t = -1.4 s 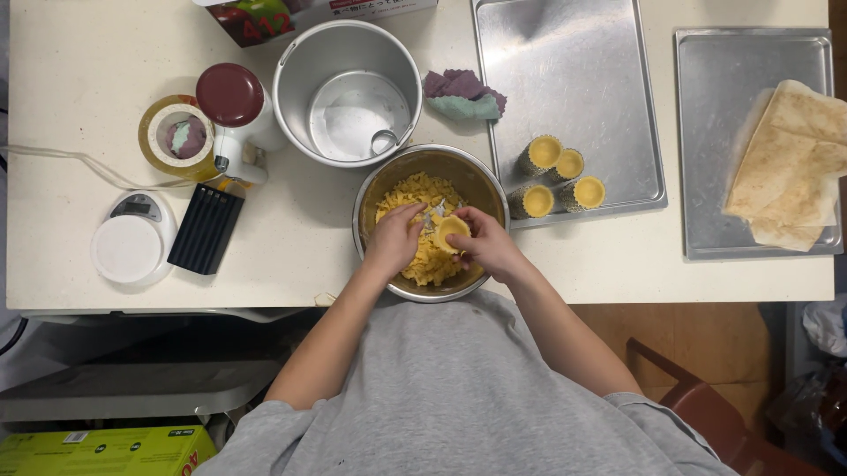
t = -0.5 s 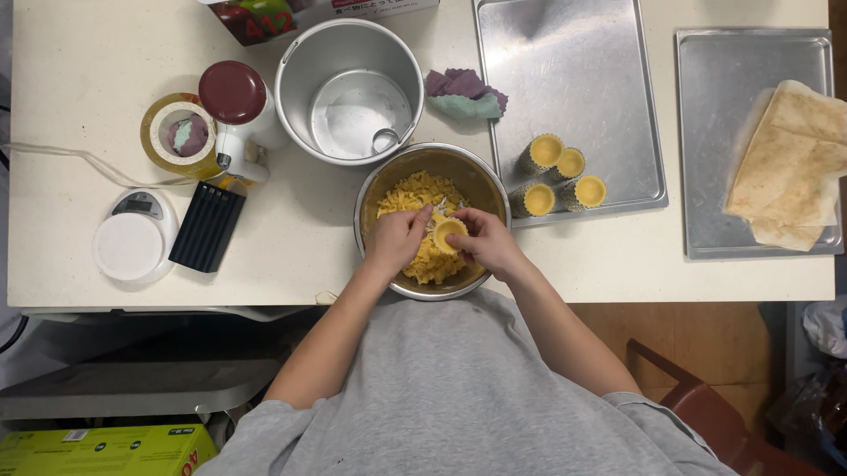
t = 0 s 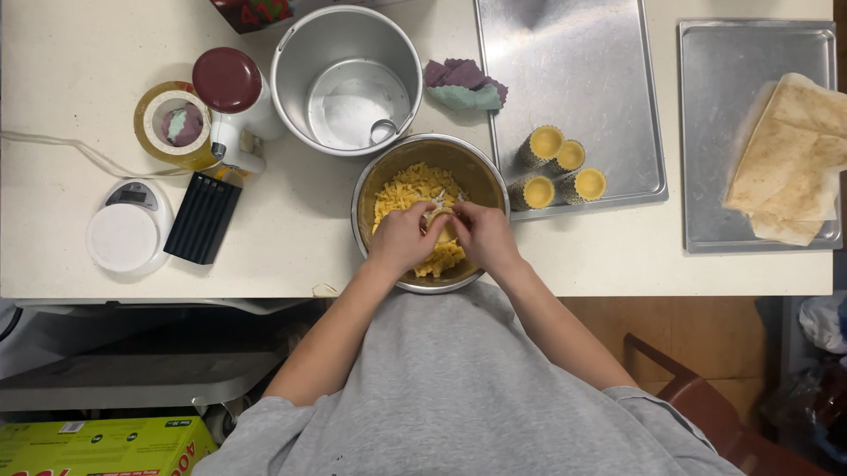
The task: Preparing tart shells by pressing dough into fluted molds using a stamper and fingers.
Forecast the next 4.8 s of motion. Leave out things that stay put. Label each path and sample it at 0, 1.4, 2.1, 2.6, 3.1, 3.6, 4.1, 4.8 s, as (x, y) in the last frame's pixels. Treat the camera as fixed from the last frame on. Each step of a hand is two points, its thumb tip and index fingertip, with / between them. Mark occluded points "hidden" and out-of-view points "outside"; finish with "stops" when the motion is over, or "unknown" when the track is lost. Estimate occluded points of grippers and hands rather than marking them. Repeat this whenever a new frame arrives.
left hand: (444, 217)/(434, 208) (442, 221)/(441, 190) (440, 218)/(440, 201) (441, 217)/(438, 198) (442, 219)/(446, 210) (441, 221)/(443, 215) (431, 206)/(434, 207) (447, 220)/(434, 227)

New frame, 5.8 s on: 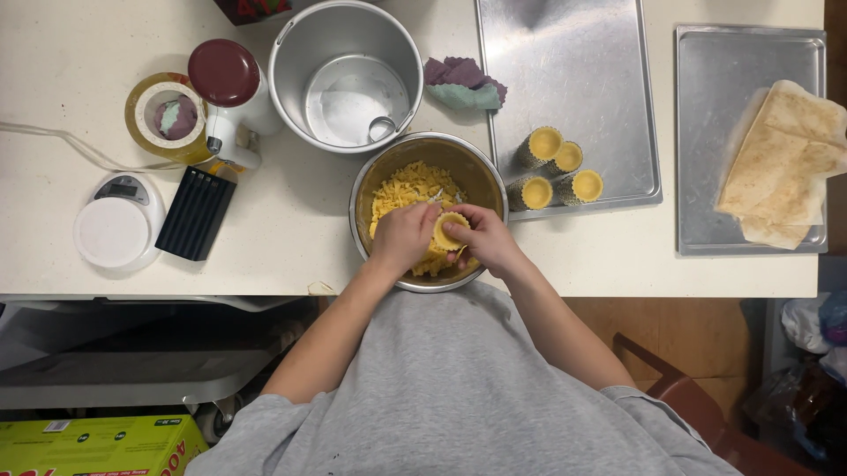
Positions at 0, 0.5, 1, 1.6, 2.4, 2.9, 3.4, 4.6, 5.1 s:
left hand: (437, 208)/(434, 215) (447, 230)/(430, 242) (423, 210)/(423, 197) (423, 210)/(424, 204) (443, 221)/(429, 226) (422, 208)/(422, 198) (432, 208)/(421, 219) (426, 202)/(420, 211) (425, 205)/(418, 216)

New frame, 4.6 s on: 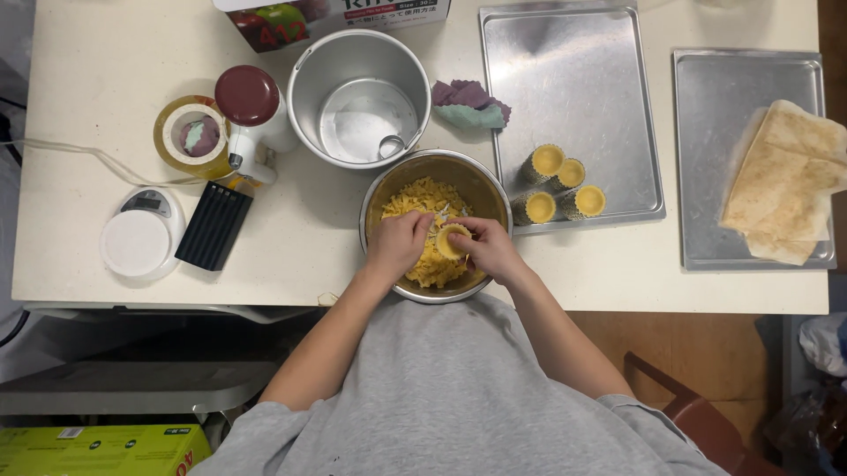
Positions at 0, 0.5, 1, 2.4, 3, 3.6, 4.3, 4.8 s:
fluted tart mold lined with yellow dough: (453, 241) (453, 248) (451, 245) (424, 230) (439, 255) (445, 250) (457, 256) (456, 254)
left hand: (430, 216)/(425, 225) (429, 219)/(423, 230) (447, 232)/(444, 225) (407, 215)/(439, 214) (428, 225)/(452, 237) (430, 215)/(459, 219) (452, 229)/(465, 216) (444, 230)/(444, 205)
right hand: (450, 236)/(444, 227) (449, 243)/(449, 235) (450, 238)/(448, 231) (457, 227)/(467, 196) (439, 244)/(436, 230) (446, 240)/(444, 233) (456, 244)/(452, 234) (453, 242)/(453, 235)

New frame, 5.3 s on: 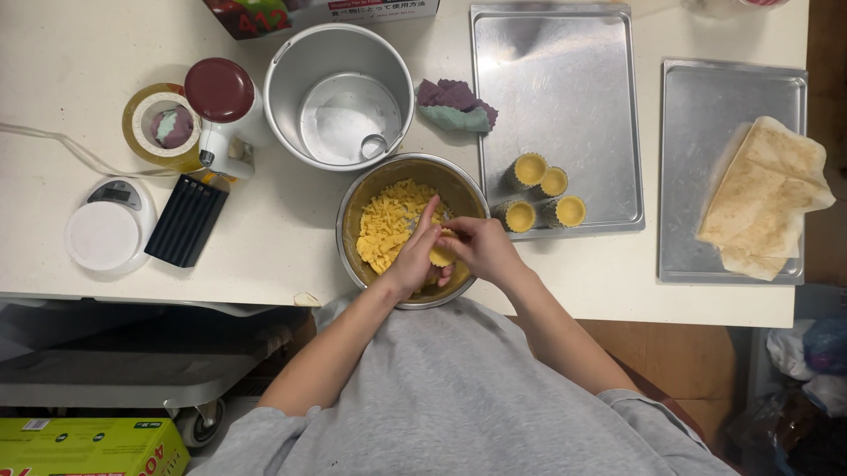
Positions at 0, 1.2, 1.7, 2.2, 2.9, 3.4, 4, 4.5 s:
left hand: (436, 224)/(436, 199) (443, 236)/(462, 214) (432, 212)/(462, 209) (428, 214)/(448, 198) (438, 227)/(457, 206) (438, 221)/(458, 205) (437, 223)/(460, 212) (437, 222)/(451, 205)

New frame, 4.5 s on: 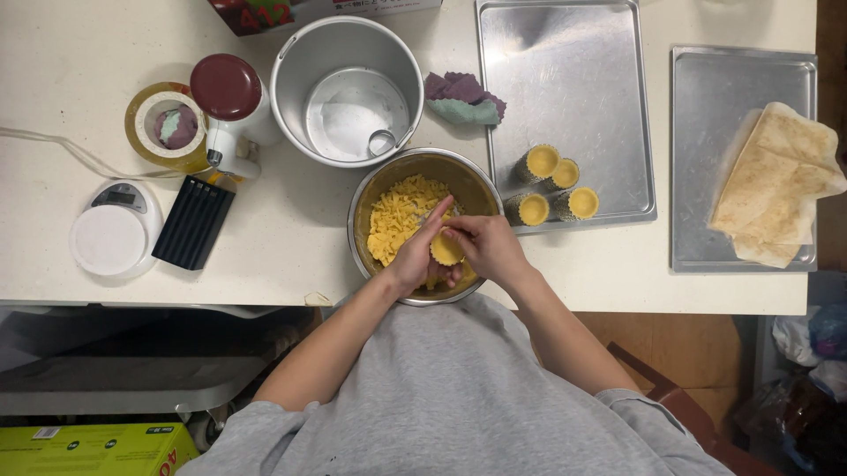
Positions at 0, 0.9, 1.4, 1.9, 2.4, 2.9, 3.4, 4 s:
fluted tart mold lined with yellow dough: (449, 246) (452, 241) (462, 256) (462, 258) (458, 245) (453, 234) (439, 227) (443, 230)
left hand: (437, 217)/(451, 200) (439, 216)/(464, 189) (434, 213)/(480, 192) (433, 214)/(483, 195) (428, 200)/(479, 190) (419, 190)/(466, 184) (404, 185)/(455, 183) (418, 189)/(462, 187)
right hand: (448, 233)/(445, 224) (481, 218)/(462, 198) (469, 231)/(462, 222) (475, 242)/(465, 221) (472, 236)/(455, 214) (448, 245)/(446, 206) (490, 208)/(470, 198) (464, 228)/(457, 202)

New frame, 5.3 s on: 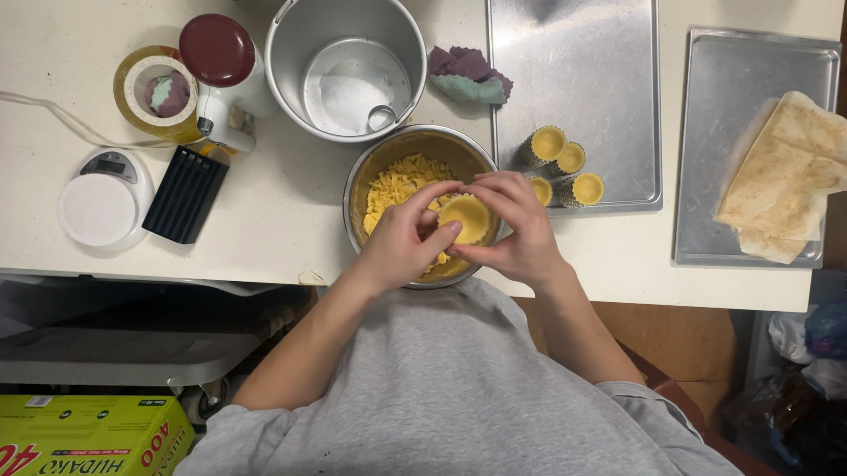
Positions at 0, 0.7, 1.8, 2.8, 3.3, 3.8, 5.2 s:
fluted tart mold lined with yellow dough: (463, 219) (454, 220) (453, 224) (451, 231) (450, 234) (447, 232) (458, 237)
left hand: (456, 226)/(461, 187) (454, 216)/(457, 200) (454, 213)/(448, 204) (439, 198)/(471, 216) (438, 201)/(470, 208) (433, 203)/(465, 204) (435, 230)/(475, 177)
right hand: (450, 249)/(464, 190) (467, 210)/(461, 195) (465, 215)/(458, 199) (456, 218)/(448, 202) (449, 218)/(447, 203) (458, 203)/(447, 207) (462, 224)/(468, 211)

